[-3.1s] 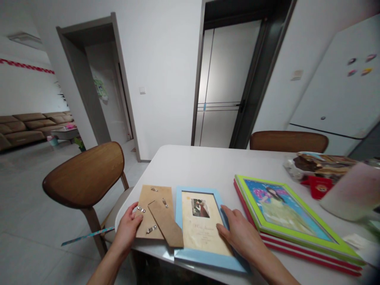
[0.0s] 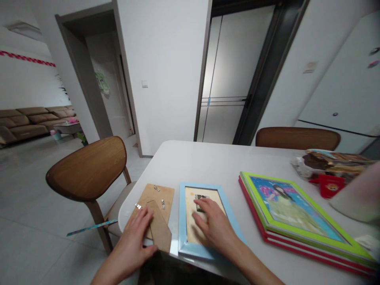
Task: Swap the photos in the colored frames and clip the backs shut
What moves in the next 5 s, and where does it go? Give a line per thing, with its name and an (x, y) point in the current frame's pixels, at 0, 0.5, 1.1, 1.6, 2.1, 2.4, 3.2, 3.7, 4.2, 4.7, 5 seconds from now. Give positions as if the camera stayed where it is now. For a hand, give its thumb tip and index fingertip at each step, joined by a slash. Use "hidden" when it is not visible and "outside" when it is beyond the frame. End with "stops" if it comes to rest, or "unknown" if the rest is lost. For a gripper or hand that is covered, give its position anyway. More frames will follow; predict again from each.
light blue picture frame: (208, 220) (208, 220) (208, 220) (211, 222) (209, 220) (208, 220) (209, 221) (209, 223) (261, 194) (302, 203) (297, 204)
brown backing board of the blue frame: (153, 211) (160, 212) (209, 218) (208, 217) (208, 217) (208, 217) (208, 217) (208, 217) (245, 192) hidden hidden
pink portrait photo with cream back: (203, 215) (203, 215) hidden hidden hidden hidden hidden hidden hidden (303, 201) (298, 203)
left hand: (153, 247)/(155, 215) (153, 240)/(152, 218) (200, 241)/(201, 235) (210, 269)/(202, 246) (207, 265)/(202, 246) (207, 265)/(202, 246) (207, 268)/(201, 246) (206, 267)/(201, 244) (256, 241)/(239, 223) (284, 215)/(269, 194) (275, 217)/(263, 200)
right hand: (196, 214)/(193, 203) (173, 235)/(166, 214) (226, 240)/(214, 223) (222, 210)/(217, 212) (218, 239)/(205, 233) (220, 255)/(206, 244) (199, 200)/(195, 198) (202, 184)/(202, 190) (249, 203)/(235, 206) (324, 202)/(315, 198) (327, 211)/(317, 218)

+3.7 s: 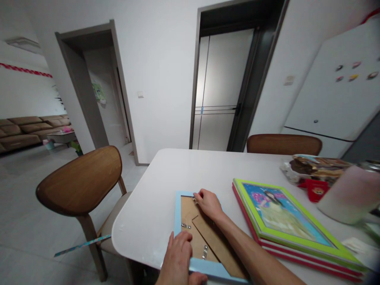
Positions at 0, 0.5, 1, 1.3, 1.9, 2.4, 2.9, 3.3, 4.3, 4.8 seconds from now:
light blue picture frame: (204, 233) (248, 202) (290, 209) (285, 210) (197, 171) (199, 171) (199, 171) (196, 173) (212, 248) (212, 245)
brown backing board of the blue frame: (202, 230) (237, 200) hidden hidden hidden hidden hidden hidden (212, 245) (206, 236)
pink portrait photo with cream back: hidden hidden (291, 207) (287, 209) (197, 171) (197, 172) (198, 173) (196, 172) hidden hidden
lime green picture frame: (281, 216) (281, 216) (281, 216) (283, 222) (198, 179) (197, 176) stops
stack of red picture frames: (279, 234) (279, 234) (279, 234) (281, 234) (199, 188) stops
left hand: (202, 281)/(197, 257) (245, 250)/(230, 232) (275, 222)/(260, 201) (267, 224)/(255, 208) (182, 176)/(181, 174) (205, 170)/(188, 149) (180, 168)/(195, 188) (186, 183)/(192, 197) outside/(253, 281) (187, 244)/(182, 219)
right hand: (197, 193)/(197, 198) (240, 211)/(227, 214) (311, 207)/(303, 204) (314, 216)/(307, 223) (211, 177)/(206, 176) (215, 176)/(221, 148) (214, 172)/(210, 194) (199, 189)/(197, 183) (233, 236)/(229, 214) (227, 233)/(220, 227)

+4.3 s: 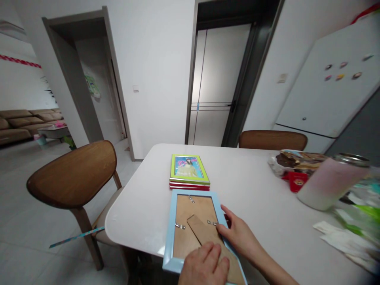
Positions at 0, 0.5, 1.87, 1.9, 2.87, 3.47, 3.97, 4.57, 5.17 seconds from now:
light blue picture frame: (198, 233) (199, 230) (194, 218) (194, 216) (200, 207) (204, 230) (211, 226) (209, 231) (205, 229)
brown backing board of the blue frame: (198, 230) (193, 222) (193, 222) (189, 216) (171, 212) (146, 221) (141, 217) stops
pink portrait photo with cream back: hidden hidden hidden hidden hidden (202, 228) (194, 205) (173, 225) (173, 214)
left hand: (226, 277)/(232, 259) (176, 230)/(172, 209) (172, 236)/(172, 210) (172, 237)/(172, 210) (164, 212)/(159, 194) (143, 217)/(141, 199) (193, 232)/(195, 206) (150, 231)/(146, 219) (163, 240)/(174, 219)
right hand: (219, 222)/(216, 203) (214, 220)/(208, 215) (190, 222)/(184, 213) (192, 231)/(186, 223) unknown

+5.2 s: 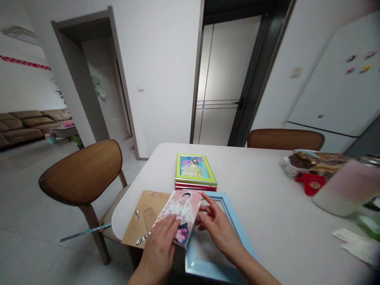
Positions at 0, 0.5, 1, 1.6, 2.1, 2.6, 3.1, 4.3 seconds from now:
brown backing board of the blue frame: (147, 219) (147, 219) (147, 219) (151, 221) (189, 224) (211, 226) stops
pink portrait photo with cream back: (179, 215) (213, 221) (213, 227) (212, 228) (212, 228) hidden hidden hidden
left hand: (169, 241)/(180, 220) (189, 233)/(182, 214) (198, 269)/(199, 240) (136, 252)/(143, 223) (177, 253)/(178, 229) (205, 259)/(206, 249) outside/(209, 260) outside/(207, 261)
right hand: (200, 210)/(201, 195) (222, 209)/(217, 199) (220, 210)/(216, 206) (175, 236)/(174, 215) (208, 254)/(194, 225) (235, 252)/(222, 233) (229, 217)/(223, 217) (219, 257)/(208, 253)

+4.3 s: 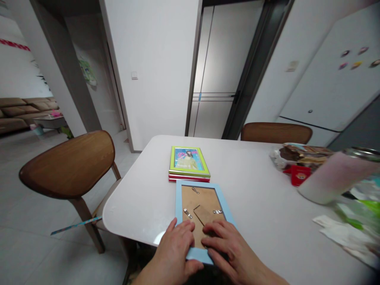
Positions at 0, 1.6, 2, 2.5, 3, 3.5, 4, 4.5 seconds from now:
light blue picture frame: (204, 219) (230, 209) (261, 199) (264, 202) stops
brown backing board of the blue frame: (203, 215) (224, 204) hidden hidden hidden hidden (195, 221) (192, 217)
lime green picture frame: (188, 161) (188, 161) (188, 161) (188, 161) (187, 162) (202, 208) (194, 224) (195, 222)
photo of a girl in a dress on blue: (188, 160) (188, 160) (188, 160) (188, 160) (186, 161) (206, 208) hidden hidden
left hand: (201, 272)/(197, 250) (227, 258)/(216, 246) (245, 220)/(227, 189) (242, 224)/(236, 202) unknown
right hand: (209, 245)/(199, 242) (234, 207)/(222, 200) (271, 193)/(272, 186) (274, 192)/(273, 186) (189, 180)/(187, 175) (222, 195)/(216, 179) (215, 218)/(219, 197) (212, 213)/(206, 205)

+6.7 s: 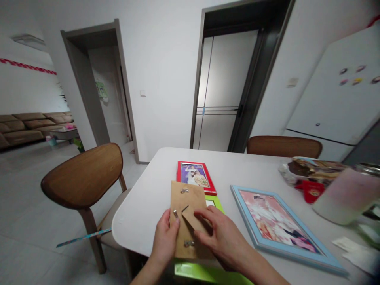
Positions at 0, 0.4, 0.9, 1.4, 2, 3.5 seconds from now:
brown backing board of the blue frame: (190, 220) (152, 223) (150, 220) stops
photo of a girl in a dress on blue: hidden (206, 232) (209, 229) (174, 225) (180, 228) (213, 235)
brown backing board of the green frame: (190, 220) (152, 223) (150, 220) stops
left hand: (181, 219)/(180, 208) (146, 216)/(147, 212) (230, 273)/(219, 226) (158, 234)/(155, 214) (169, 254)/(170, 228) (182, 269)/(186, 235)
right hand: (202, 227)/(196, 214) (227, 227)/(224, 210) (228, 219)/(230, 199) (235, 225)/(233, 210) (202, 223)/(202, 210) (218, 219)/(217, 211)

